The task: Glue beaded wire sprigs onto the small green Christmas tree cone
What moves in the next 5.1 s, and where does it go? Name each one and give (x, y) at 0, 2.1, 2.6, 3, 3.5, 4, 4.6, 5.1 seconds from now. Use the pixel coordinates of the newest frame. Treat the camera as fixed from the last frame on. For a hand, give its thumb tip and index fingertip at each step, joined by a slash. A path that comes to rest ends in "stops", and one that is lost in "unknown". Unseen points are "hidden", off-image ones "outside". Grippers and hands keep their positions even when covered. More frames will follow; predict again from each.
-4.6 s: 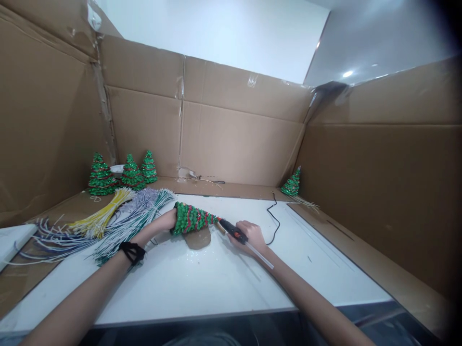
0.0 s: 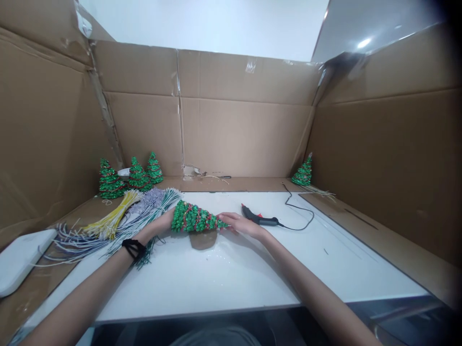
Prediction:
thin wooden stick tool: hidden hidden hidden hidden hidden (224, 213) (236, 202) (242, 197)
left hand: (187, 215)/(189, 211) (189, 218)/(191, 215) (188, 220)/(188, 215) (188, 219)/(190, 213) (189, 218)/(191, 214) (190, 218)/(189, 219) stops
right hand: (219, 216)/(215, 224) (219, 218)/(216, 226) (221, 212)/(218, 227) (222, 223)/(215, 228) (222, 224)/(216, 228) (231, 217)/(225, 217) (234, 200)/(235, 201) (247, 189)/(245, 198)

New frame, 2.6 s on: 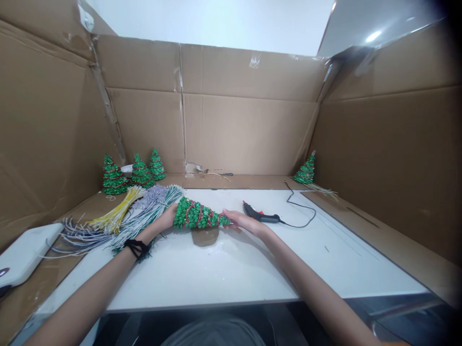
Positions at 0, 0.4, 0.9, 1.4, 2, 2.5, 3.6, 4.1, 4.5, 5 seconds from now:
thin wooden stick tool: hidden hidden hidden (226, 210) (237, 199) (244, 194) (248, 220) (251, 221) stops
right hand: (223, 209)/(219, 223) (224, 220)/(217, 224) (224, 221)/(217, 224) (232, 214)/(227, 214) (236, 197)/(236, 198) (249, 186)/(247, 195) (235, 208)/(241, 228) (237, 209)/(242, 228) (238, 210)/(245, 224) (240, 207)/(245, 224)

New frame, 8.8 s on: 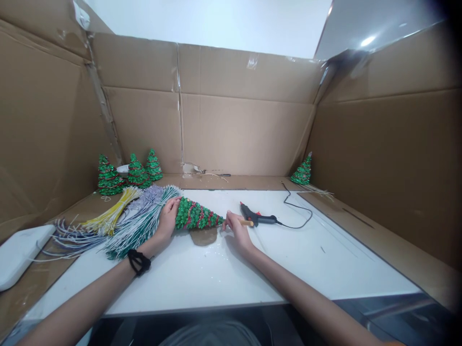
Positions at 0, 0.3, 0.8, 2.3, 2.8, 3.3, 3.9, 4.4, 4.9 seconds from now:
thin wooden stick tool: (242, 222) (242, 222) (242, 218) (241, 211) (240, 212) (245, 210) (244, 205) (243, 207) (242, 209)
left hand: (179, 200)/(182, 199) (178, 200)/(183, 199) (179, 196)/(178, 206) (217, 231)/(214, 221) (216, 230)/(213, 220) (223, 230)/(220, 217) (216, 211)/(217, 216) (223, 224)/(220, 230) (215, 220)/(221, 220)
right hand: (229, 210)/(231, 229) (228, 210)/(231, 229) (229, 209)/(234, 226) (235, 204)/(234, 216) (233, 205)/(233, 216) (240, 207)/(238, 213) (242, 201)/(239, 208) (237, 202)/(236, 212) (235, 202)/(233, 214)

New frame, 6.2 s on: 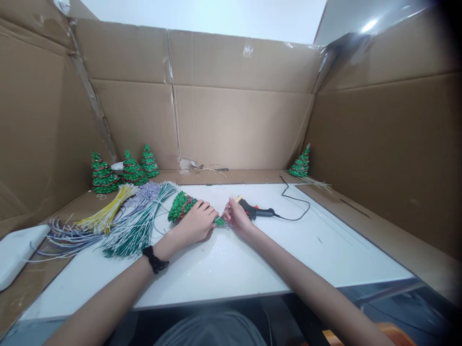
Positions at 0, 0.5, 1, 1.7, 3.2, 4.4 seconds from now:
thin wooden stick tool: (233, 204) (236, 205) (238, 207) (238, 208) (243, 202) (239, 205)
left hand: (215, 224)/(217, 219) (216, 223)/(217, 219) (215, 222)/(216, 218) (219, 222)/(218, 218) (216, 207)/(215, 210) (214, 207)/(214, 213)
right hand: (230, 196)/(228, 209) (234, 196)/(232, 209) (234, 199)/(232, 209) (234, 200)/(233, 210) (241, 196)/(237, 204) (231, 199)/(231, 211)

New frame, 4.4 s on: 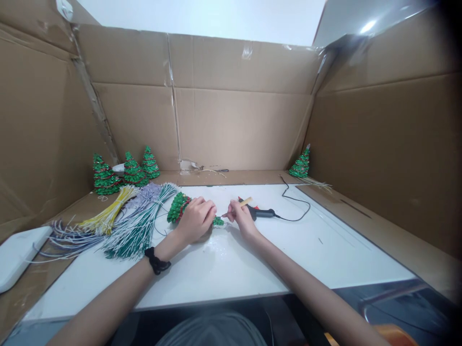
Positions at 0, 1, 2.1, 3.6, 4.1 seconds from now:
left hand: (214, 208)/(214, 213) (212, 219)/(214, 219) (212, 220)/(213, 220) (217, 222)/(217, 221) (218, 225)/(216, 221)

